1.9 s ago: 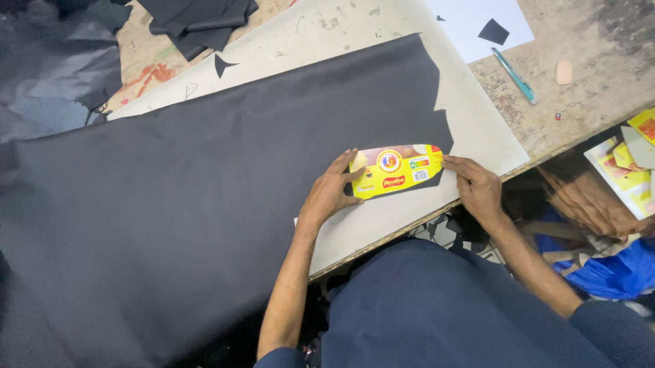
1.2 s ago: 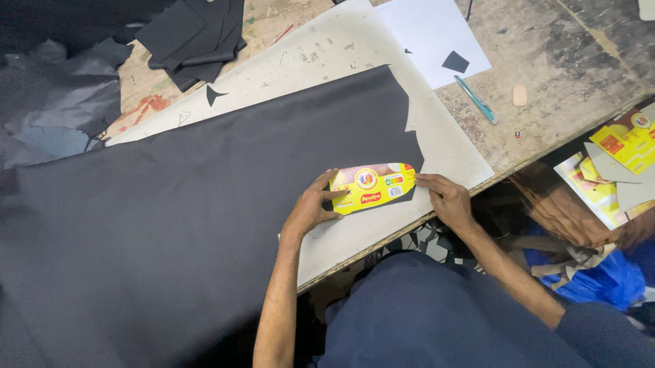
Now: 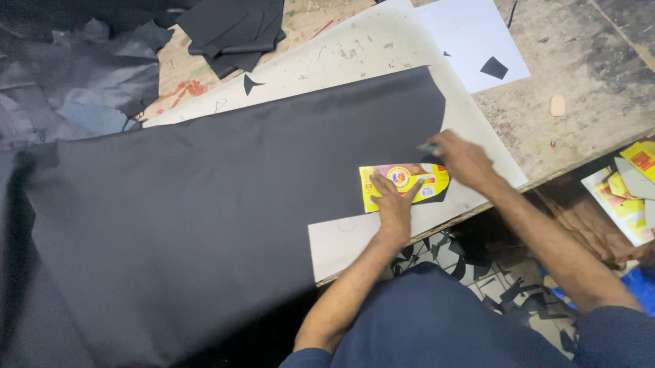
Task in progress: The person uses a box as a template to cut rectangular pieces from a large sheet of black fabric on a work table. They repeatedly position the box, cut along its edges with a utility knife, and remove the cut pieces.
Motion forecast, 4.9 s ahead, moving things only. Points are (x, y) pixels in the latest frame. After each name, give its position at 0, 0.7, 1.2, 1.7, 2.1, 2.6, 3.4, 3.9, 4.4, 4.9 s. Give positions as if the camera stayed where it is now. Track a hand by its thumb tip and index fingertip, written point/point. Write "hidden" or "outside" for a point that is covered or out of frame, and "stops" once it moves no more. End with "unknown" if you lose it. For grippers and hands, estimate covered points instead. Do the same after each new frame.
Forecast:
yellow cardboard template: (403, 184) (409, 192) (397, 194) (400, 193) (410, 192) (422, 201) (431, 199) (417, 199) (409, 198) (403, 200)
teal utility knife: (429, 149) (396, 160) (443, 168) (466, 193) (453, 209) (389, 210) (381, 196) (404, 230) (433, 210) (436, 209)
left hand: (397, 202)/(415, 178) (402, 219)/(403, 191) (392, 213)/(423, 186) (396, 205)/(435, 182) (414, 209)/(454, 183) (426, 202)/(442, 186) (448, 196)/(437, 189) (439, 191)/(437, 185) (389, 190)/(440, 187) (378, 193)/(433, 188)
right hand: (441, 153)/(432, 142) (378, 179)/(373, 170) (424, 183)/(414, 168) (464, 195)/(452, 179) (457, 216)/(458, 206) (397, 219)/(401, 207) (383, 207)/(384, 198) (420, 243)/(410, 228) (418, 224)/(405, 217) (420, 225)/(405, 217)

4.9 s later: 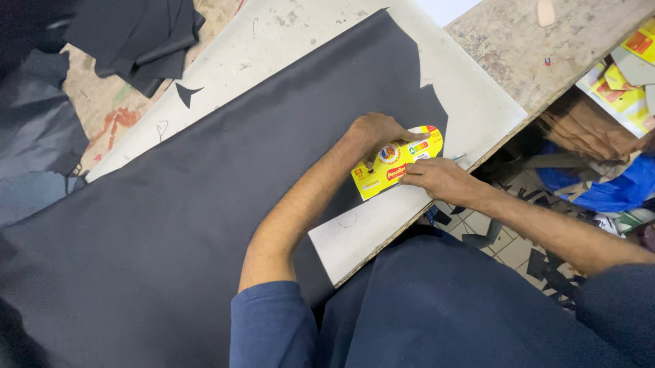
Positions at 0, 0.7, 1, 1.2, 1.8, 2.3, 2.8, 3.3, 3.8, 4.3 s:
yellow cardboard template: (396, 162) (396, 167) (397, 164) (397, 163) (397, 148) (392, 151) (314, 91) (320, 93) (310, 91) (301, 92)
teal utility knife: (435, 166) (460, 143) (467, 106) (469, 76) (492, 162) (432, 140) (429, 132) (441, 132) (549, 22) (422, 132)
black fabric piece with a rounded end: hidden hidden hidden hidden hidden hidden (383, 154) (393, 158) (510, 19) (508, 17)
left hand: (367, 163)/(423, 139) (392, 158)/(420, 146) (390, 155)/(420, 145) (400, 151)/(418, 143) (386, 145)/(398, 127) (392, 176)/(377, 129) (304, 96)/(292, 97) (309, 102)/(297, 99) (299, 98)/(289, 96) (306, 99)/(291, 97)
right hand: (421, 183)/(403, 180) (442, 170)/(429, 166) (460, 143)/(438, 143) (464, 119)/(443, 118) (496, 161)/(492, 154) (426, 148)/(436, 133) (419, 144)/(434, 144) (430, 139)/(438, 133) (530, 33)/(558, 7) (411, 136)/(406, 125)

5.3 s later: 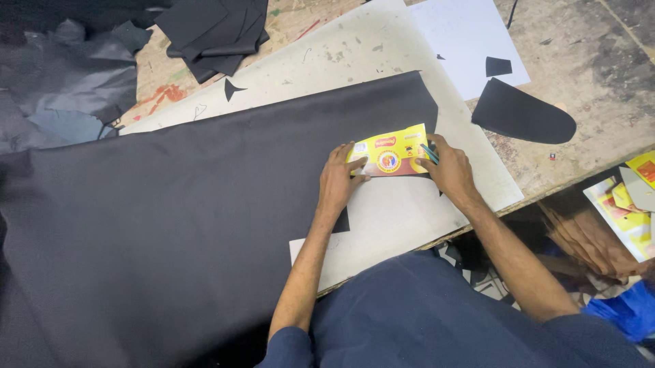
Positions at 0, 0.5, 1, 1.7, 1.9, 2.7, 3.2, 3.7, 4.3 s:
teal utility knife: (430, 154) (435, 182) (437, 185) (448, 177) (440, 177) (443, 175) (526, 171) (482, 178) (439, 127)
left hand: (369, 180)/(366, 159) (374, 181)/(370, 163) (376, 181)/(372, 164) (375, 174)/(375, 166) (373, 166)/(378, 159) (393, 176)/(424, 163) (384, 177)/(428, 161) (383, 170)/(425, 151) (399, 181)/(419, 151)
right hand: (415, 162)/(429, 138) (431, 183)/(433, 167) (435, 188)/(434, 171) (444, 187)/(444, 166) (451, 183)/(443, 173) (421, 182)/(408, 177) (502, 181)/(485, 171) (488, 186)/(485, 179) (433, 141)/(432, 133)

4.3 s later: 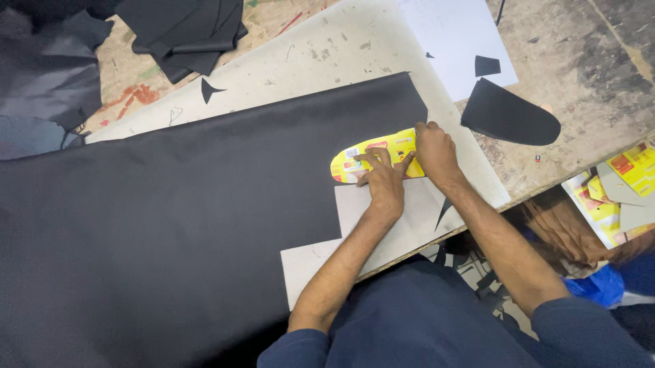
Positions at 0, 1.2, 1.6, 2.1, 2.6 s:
teal utility knife: (427, 125) (336, 119) (362, 117) (410, 130) (459, 119)
left hand: (387, 181)/(408, 150) (388, 170)/(393, 148) (392, 174)/(395, 152) (382, 179)/(390, 156) (378, 177)/(389, 153)
right hand: (420, 139)/(420, 130) (343, 150)/(330, 153) (355, 150)/(338, 147) (389, 151)/(374, 137) (446, 128)/(427, 121)

